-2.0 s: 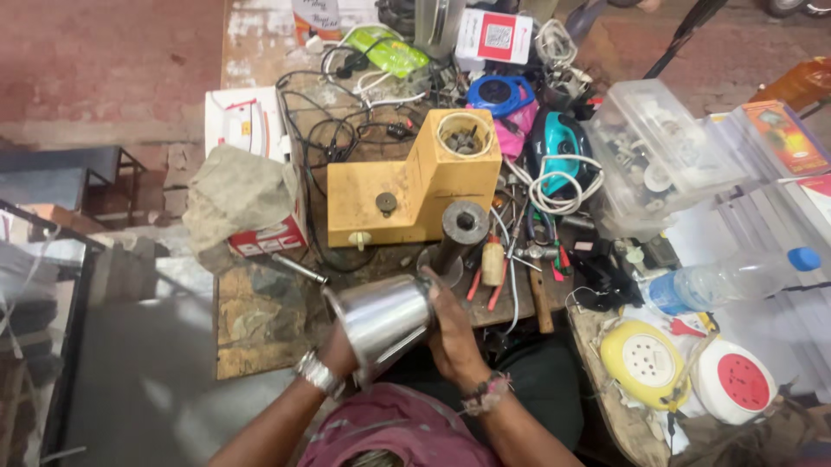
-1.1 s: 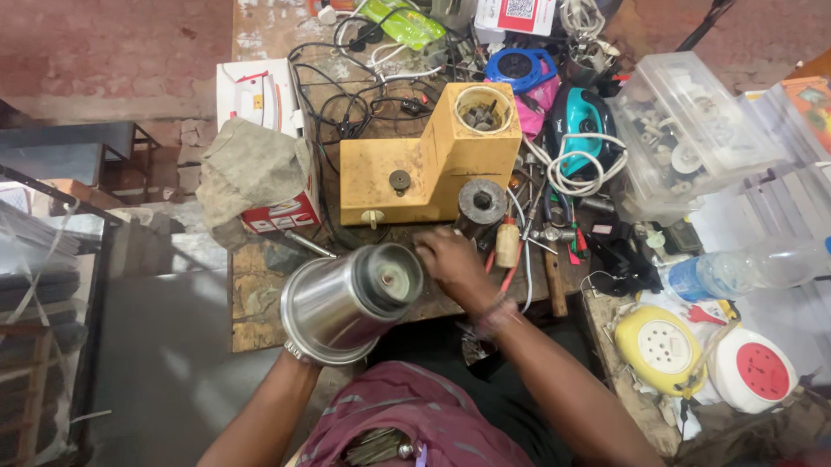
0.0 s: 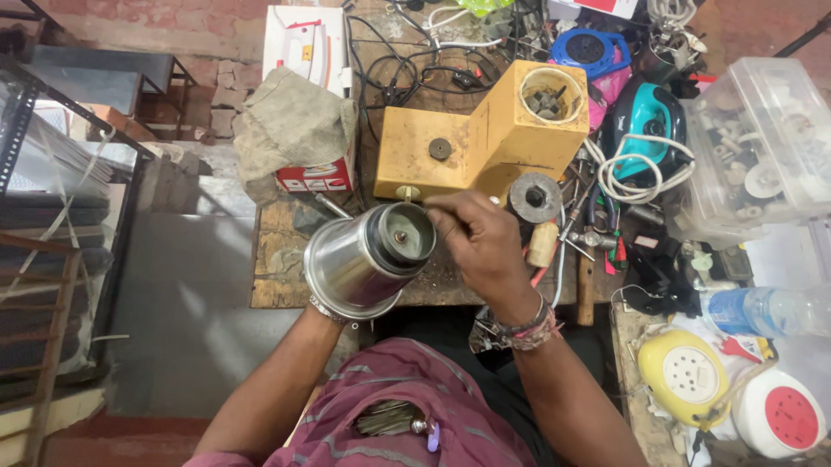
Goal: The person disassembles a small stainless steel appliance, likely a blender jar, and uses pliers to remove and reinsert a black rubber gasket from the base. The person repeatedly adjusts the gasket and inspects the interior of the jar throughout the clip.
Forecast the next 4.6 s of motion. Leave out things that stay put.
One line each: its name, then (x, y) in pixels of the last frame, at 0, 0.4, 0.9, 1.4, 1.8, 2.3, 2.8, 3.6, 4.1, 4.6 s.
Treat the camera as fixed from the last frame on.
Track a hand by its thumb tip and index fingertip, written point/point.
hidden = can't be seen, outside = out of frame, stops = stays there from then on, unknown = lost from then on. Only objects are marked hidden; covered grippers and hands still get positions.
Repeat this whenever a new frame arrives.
stainless steel blender jar: (369, 259) (376, 264) (379, 263) (385, 263) (386, 267) (360, 278) (347, 269) (351, 272) (357, 273) (368, 277)
small hinged metal parts tin: (715, 263) (715, 263) (715, 263) (715, 263) (715, 263) (715, 263) (715, 263) (704, 257) (642, 269) (611, 262)
left hand: (417, 265)/(413, 224) (425, 266)/(422, 224) (431, 277)/(428, 229) (430, 277)/(436, 236) (423, 270)/(427, 229) (389, 267)/(382, 230) (374, 259)/(363, 226) (379, 254)/(365, 222) (385, 258)/(374, 225) (395, 268)/(384, 236)
right hand: (435, 219)/(433, 206) (427, 240)/(424, 229) (441, 251)/(442, 229) (447, 255)/(442, 229) (451, 299)/(410, 241) (480, 293)/(494, 300) (665, 282)/(683, 286) (723, 257)/(738, 254) (628, 293)/(651, 284) (584, 273)/(627, 247)

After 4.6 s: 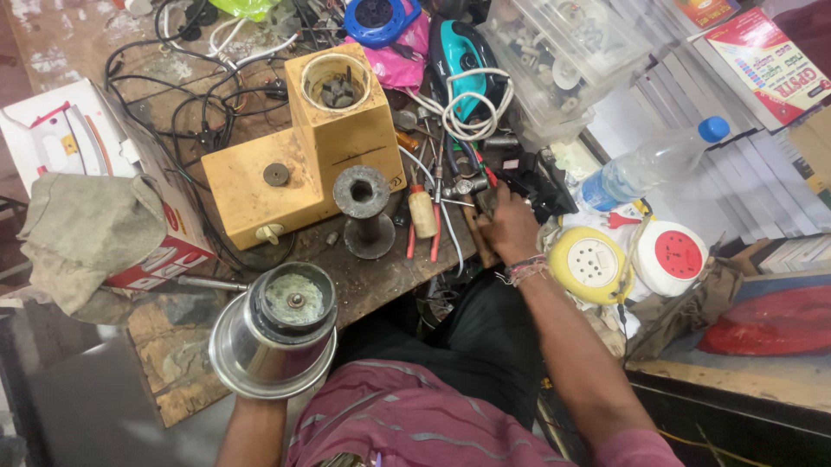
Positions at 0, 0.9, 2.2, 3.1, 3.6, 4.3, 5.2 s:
stainless steel blender jar: (277, 332) (289, 336) (319, 313) (324, 311) (324, 313) stops
left hand: (300, 310)/(274, 284) (314, 316)/(291, 290) (363, 311)/(354, 270) (368, 310)/(355, 264) (373, 315)/(355, 266) (366, 313)/(349, 266) (370, 321)/(361, 276)
right hand: (480, 219)/(502, 179) (486, 213)/(482, 207) (352, 281)/(342, 272) (371, 285)/(348, 268) (368, 290)/(352, 276) (361, 284)/(357, 272) (368, 296)/(355, 284)

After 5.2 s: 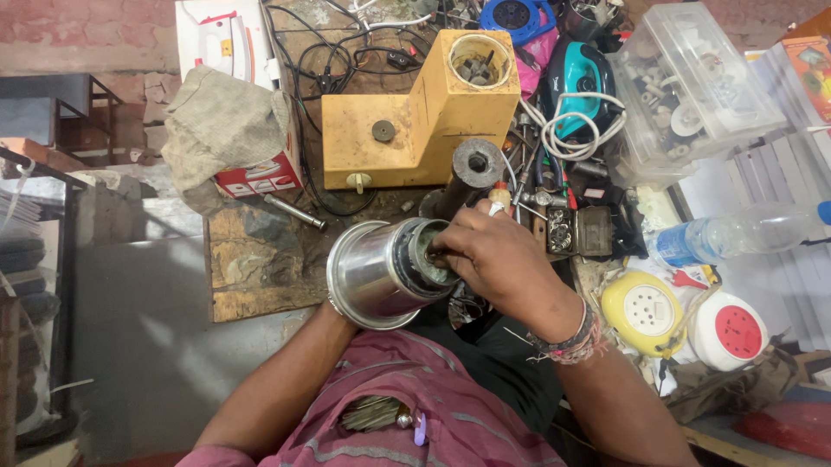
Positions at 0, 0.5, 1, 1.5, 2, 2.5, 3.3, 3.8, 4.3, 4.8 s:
stainless steel blender jar: (387, 271) (390, 269) (380, 277) (347, 273) (317, 255) (329, 251) (345, 249) (349, 259) (355, 258) (360, 254)
black rubber coupler: (383, 131) (383, 131) (383, 131) (383, 131) (383, 136) (382, 143) (400, 220) (398, 230) (410, 231) (411, 230)
left hand: (432, 290)/(435, 246) (428, 281)/(428, 240) (427, 288)/(430, 252) (375, 269)/(372, 240) (350, 246)/(342, 213) (372, 246)/(371, 217) (394, 258)/(391, 222) (398, 275)/(395, 232) (409, 274)/(403, 221) (410, 270)/(406, 221)
right hand: (448, 261)/(441, 246) (455, 253)/(454, 238) (459, 258)/(460, 249) (564, 243)/(562, 232) (367, 145)/(354, 118) (373, 162)/(375, 135) (400, 230)/(406, 209) (426, 249)/(387, 234) (422, 248)/(419, 222) (419, 241)/(410, 220)

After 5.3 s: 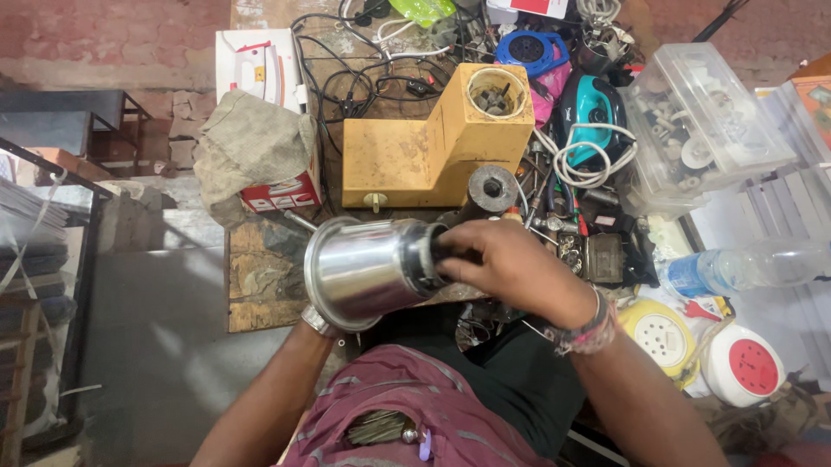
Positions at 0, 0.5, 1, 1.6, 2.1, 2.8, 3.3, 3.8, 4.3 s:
stainless steel blender jar: (374, 270) (384, 277) (387, 278) (376, 272) (387, 291) (376, 268) stops
black rubber coupler: (443, 250) (431, 254) (447, 237) (458, 256) (436, 261) (461, 235) (444, 240) (447, 245) (452, 244)
left hand: (411, 280)/(412, 239) (430, 288)/(430, 243) (430, 292)/(431, 241) (401, 279)/(405, 238) (440, 299)/(452, 261) (388, 258)/(399, 234) (390, 255)/(401, 229) (396, 256)/(404, 229) (395, 260)/(402, 230)
right hand: (448, 266)/(446, 249) (492, 241)/(467, 232) (455, 252)/(449, 236) (452, 257)/(452, 263) (474, 295)/(436, 273) (484, 235)/(464, 224) (451, 257)/(443, 226) (451, 261)/(448, 231) (458, 259)/(458, 242)

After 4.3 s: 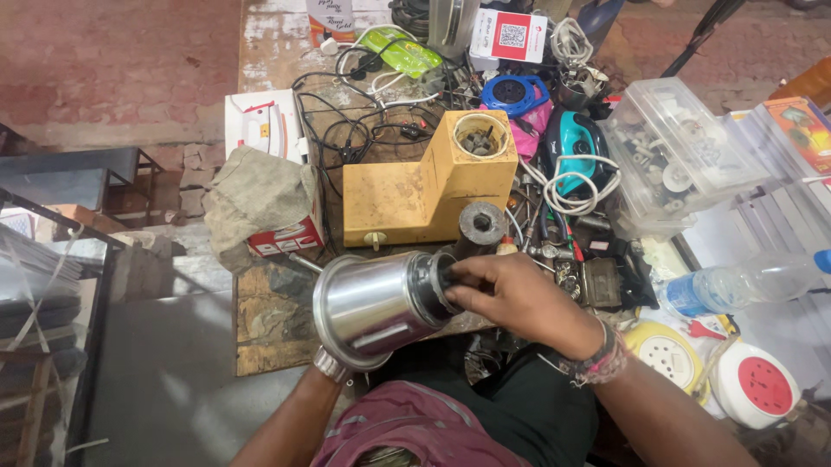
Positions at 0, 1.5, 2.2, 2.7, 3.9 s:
stainless steel blender jar: (382, 306) (404, 314) (403, 311) (398, 311) (403, 315)
black rubber coupler: (449, 279) (461, 284) (470, 274) (462, 289) (454, 286)
left hand: (397, 297)/(402, 267) (452, 315)/(458, 277) (451, 323)/(450, 276) (431, 315)/(435, 274) (412, 292)/(429, 274)
right hand: (455, 293)/(455, 276) (469, 288)/(465, 265) (490, 288)/(472, 274) (474, 306)/(463, 279) (523, 283)/(496, 237)

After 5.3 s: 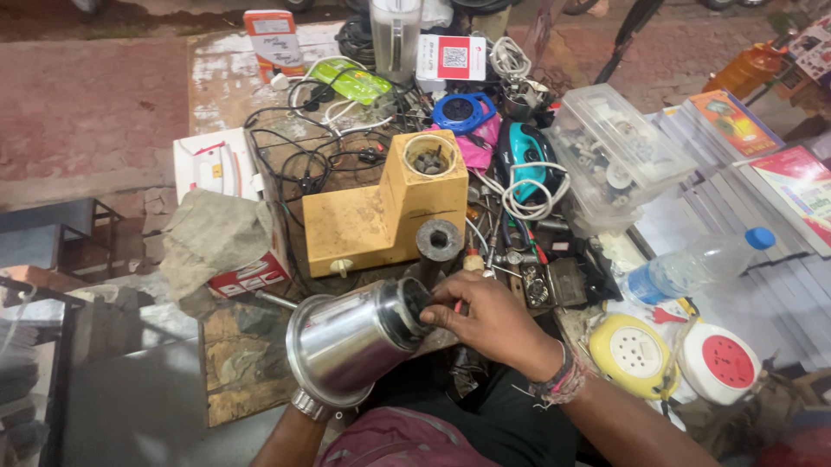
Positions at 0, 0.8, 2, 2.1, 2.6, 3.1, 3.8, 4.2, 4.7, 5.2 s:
stainless steel blender jar: (358, 342) (369, 334) (368, 335) (369, 337) (370, 329) (373, 335) (390, 376) (395, 352) (391, 345) (378, 354)
black rubber coupler: (423, 306) (435, 302) (428, 301) (430, 304) hidden hidden (433, 346) (440, 315) (440, 301) hidden
left hand: (375, 320)/(385, 295) (391, 324)/(402, 296) (400, 324)/(410, 294) (399, 325)/(410, 294) (391, 317)/(402, 288) (391, 317)/(403, 288) (437, 384)/(446, 341) (446, 362)/(444, 311) (443, 356)/(444, 311) (392, 347)/(401, 311)
right hand: (426, 319)/(435, 305) (441, 317)/(430, 306) (443, 317)/(423, 294) (445, 318)/(422, 303) (446, 303)/(437, 297) (449, 315)/(431, 291) (451, 364)/(421, 350) (446, 356)/(466, 261) (432, 337)/(455, 247) (459, 337)/(444, 281)

